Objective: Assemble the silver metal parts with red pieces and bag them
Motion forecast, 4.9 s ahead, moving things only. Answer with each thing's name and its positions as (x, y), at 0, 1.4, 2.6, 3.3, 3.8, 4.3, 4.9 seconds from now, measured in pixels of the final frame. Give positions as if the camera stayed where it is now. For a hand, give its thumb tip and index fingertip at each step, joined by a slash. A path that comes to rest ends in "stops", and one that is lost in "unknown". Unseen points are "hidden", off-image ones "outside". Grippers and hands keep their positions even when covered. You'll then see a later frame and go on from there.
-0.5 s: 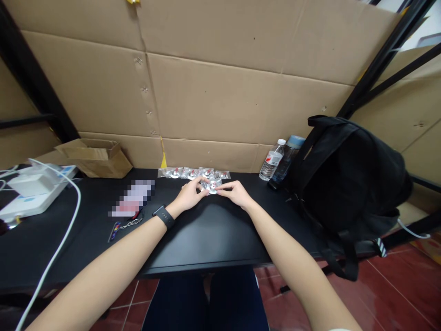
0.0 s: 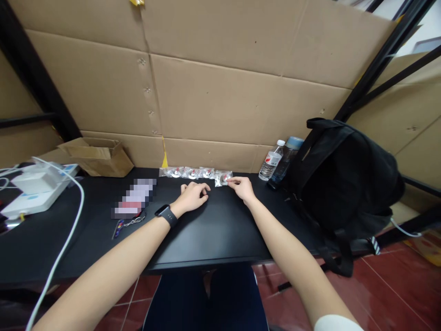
right hand: (228, 183)/(227, 181) (233, 194)/(232, 188) (231, 202)/(228, 189) (231, 201)/(229, 187) (230, 201)/(229, 188) (229, 192)/(229, 184) (223, 188)/(221, 183)

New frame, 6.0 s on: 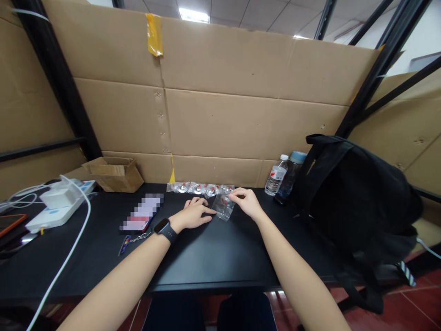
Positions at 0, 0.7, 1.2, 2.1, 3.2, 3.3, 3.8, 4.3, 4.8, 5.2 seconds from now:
clear plastic bag: (223, 205) (227, 204) (232, 197) (227, 206) (160, 189) stops
left hand: (211, 218)/(217, 213) (213, 220)/(221, 215) (212, 220)/(218, 216) (218, 213)/(222, 210) (148, 193)/(153, 187) (148, 195)/(155, 187) (163, 186)/(160, 189) (193, 195)/(194, 188) (219, 216)/(225, 209) (212, 208)/(216, 208)
right hand: (229, 196)/(229, 199) (233, 191)/(232, 195) (240, 186)/(239, 190) (230, 193)/(229, 196) (230, 192)/(229, 195) (230, 192)/(228, 195) (230, 195)/(227, 198) (229, 200)/(227, 201) (227, 217)/(223, 206) (223, 216)/(221, 205)

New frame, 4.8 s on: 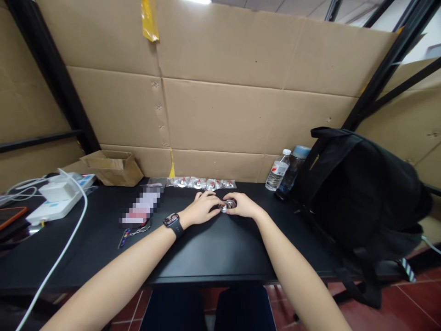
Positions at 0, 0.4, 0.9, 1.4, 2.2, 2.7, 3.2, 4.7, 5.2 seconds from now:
silver metal disc: (231, 203) (229, 202) (219, 188) (217, 189) (200, 193) hidden hidden hidden hidden
silver metal disc: (225, 209) (225, 209) (225, 209) (225, 209) (226, 205) (222, 207) (227, 206) (245, 202) (243, 201)
small red piece: hidden hidden hidden hidden hidden (222, 214) (211, 199) (188, 205) hidden
left hand: (218, 210)/(224, 204) (212, 202)/(215, 202) (217, 195)/(217, 192) (215, 195)/(215, 197) (206, 198)/(205, 199) (219, 209)/(222, 208) (208, 198)/(208, 199) (187, 205)/(184, 205) (209, 201)/(211, 194)
right hand: (227, 212)/(222, 201) (222, 211)/(221, 200) (221, 199)/(223, 185) (220, 201)/(222, 189) (232, 207)/(229, 205) (224, 209)/(221, 206) (228, 206)/(227, 206) (243, 207)/(241, 200) (235, 204)/(234, 196)

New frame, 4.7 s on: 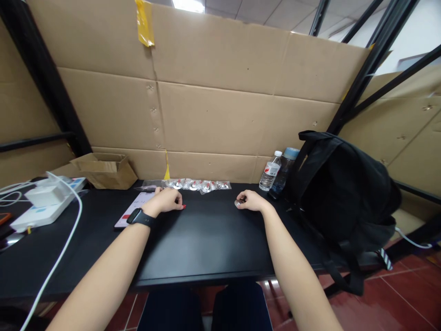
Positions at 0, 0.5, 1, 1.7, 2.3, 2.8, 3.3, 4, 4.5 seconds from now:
clear plastic bag: (206, 187) (206, 187) (206, 191) (212, 206) (218, 203) (218, 202) (224, 203) (234, 189) (219, 192)
left hand: (183, 206)/(180, 207) (204, 202)/(207, 195) (199, 203)/(205, 201) (200, 202)/(204, 205) (205, 214)/(210, 212) (203, 212)/(208, 210) (207, 219)/(213, 214) (208, 214)/(213, 212) (213, 197)/(214, 186)
right hand: (238, 207)/(236, 200) (230, 204)/(229, 197) (229, 206)/(227, 199) (218, 211)/(214, 204) (225, 197)/(222, 199) (227, 194)/(225, 197) (230, 194)/(229, 197) (242, 182)/(239, 185) (224, 187)/(224, 192)

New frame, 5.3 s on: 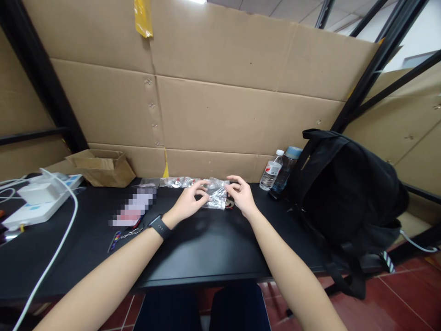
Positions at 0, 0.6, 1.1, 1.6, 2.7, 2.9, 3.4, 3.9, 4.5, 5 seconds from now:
clear plastic bag: (216, 194) (210, 198) (211, 192) (210, 189) (156, 182) (151, 181) stops
silver metal disc: (224, 202) (224, 202) (224, 202) (224, 202) (224, 202) (224, 202) (224, 202) (226, 199) (212, 187) (212, 191)
left hand: (210, 195)/(210, 185) (208, 193)/(214, 188) (198, 191)/(210, 183) (203, 194)/(210, 195) unknown
right hand: (225, 187)/(227, 180) (219, 195)/(217, 195) (220, 198)/(216, 182) (219, 196)/(216, 183) (223, 196)/(221, 189) (223, 196)/(221, 189) (229, 195)/(225, 190) (221, 207)/(221, 198) (216, 195)/(219, 185) (213, 203)/(216, 187)

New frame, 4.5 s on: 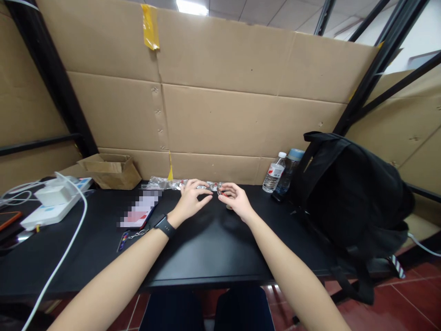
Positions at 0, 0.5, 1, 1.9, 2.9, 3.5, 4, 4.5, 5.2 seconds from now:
silver metal disc: (216, 189) (216, 193) (216, 196) (216, 199) (242, 204) hidden hidden hidden hidden
silver metal disc: (229, 207) (229, 207) (229, 207) (229, 207) (229, 207) (228, 205) (215, 207) (215, 208) (244, 203)
small red piece: hidden (218, 198) (218, 201) (213, 200) (186, 204) hidden hidden (184, 205) (184, 205)
small red piece: hidden hidden hidden hidden hidden hidden (219, 213) (216, 212) (185, 202)
left hand: (212, 196)/(212, 195) (215, 199)/(216, 199) (214, 199)/(215, 199) (209, 197)/(210, 197) (180, 200)/(184, 202) (186, 199)/(190, 202) (214, 211)/(215, 211) (212, 207)/(213, 209) (182, 199)/(180, 201)
right hand: (219, 197)/(223, 188) (217, 205)/(219, 189) (218, 209)/(215, 191) (221, 213)/(215, 194) (243, 210)/(239, 200) (236, 206)/(233, 205) (218, 208)/(217, 207) (218, 209)/(218, 209) (242, 196)/(243, 194)

